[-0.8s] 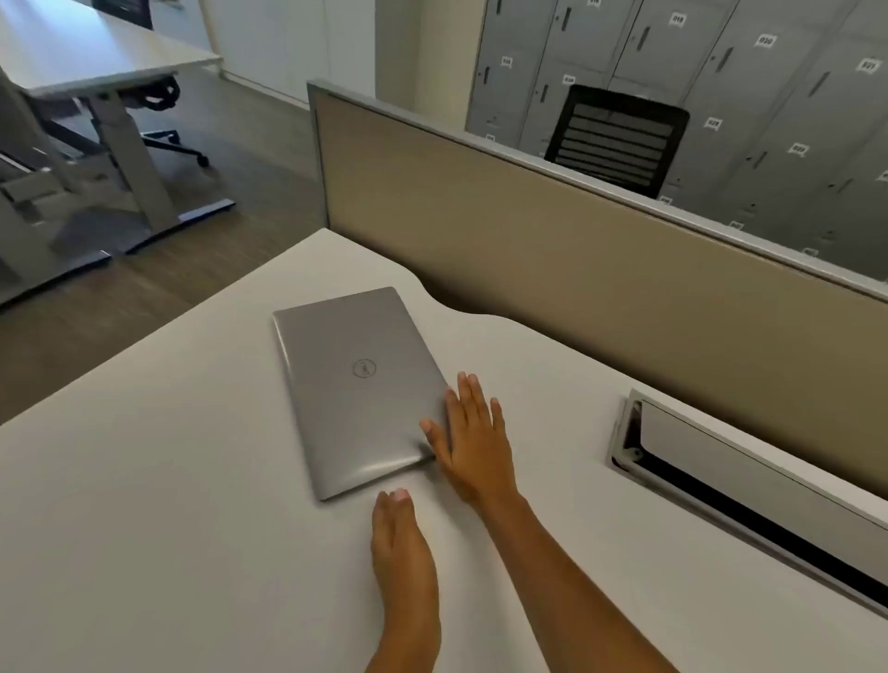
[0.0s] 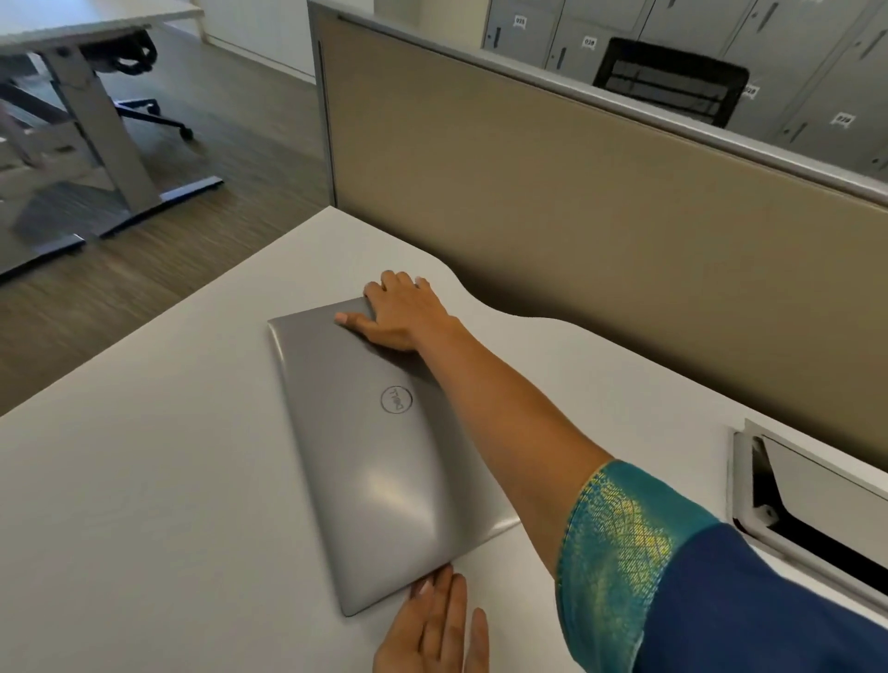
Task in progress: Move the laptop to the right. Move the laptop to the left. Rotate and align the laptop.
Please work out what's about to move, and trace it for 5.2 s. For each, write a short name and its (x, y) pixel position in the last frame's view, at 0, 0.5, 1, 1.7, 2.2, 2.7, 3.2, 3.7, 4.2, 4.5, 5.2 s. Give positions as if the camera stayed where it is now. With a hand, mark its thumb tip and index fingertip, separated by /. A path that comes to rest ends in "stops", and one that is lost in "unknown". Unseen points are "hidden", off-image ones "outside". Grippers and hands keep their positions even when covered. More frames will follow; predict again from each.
silver Dell laptop: (397, 413) (451, 480) outside outside outside outside outside outside outside outside outside
right hand: (344, 314)/(374, 295) (455, 360)/(489, 361) (678, 585)/(703, 603) outside outside outside outside outside outside outside unknown

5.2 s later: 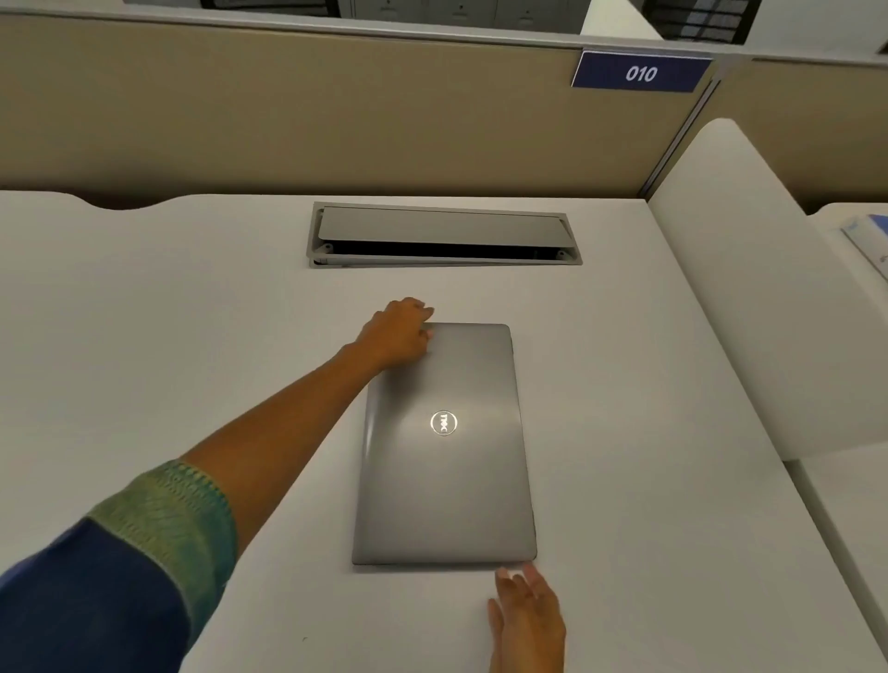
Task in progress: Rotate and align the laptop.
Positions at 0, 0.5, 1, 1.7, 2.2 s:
silver Dell laptop: (444, 430) (445, 432) (431, 434) (435, 450) (436, 456)
left hand: (427, 331)/(428, 309) (461, 345)/(452, 328) (397, 352)/(377, 333) (337, 443)/(313, 427) (337, 448)/(310, 433)
right hand: (491, 577)/(512, 562) (466, 547)/(462, 556) (505, 496)/(504, 494) (525, 418)/(543, 418) (527, 424)/(546, 414)

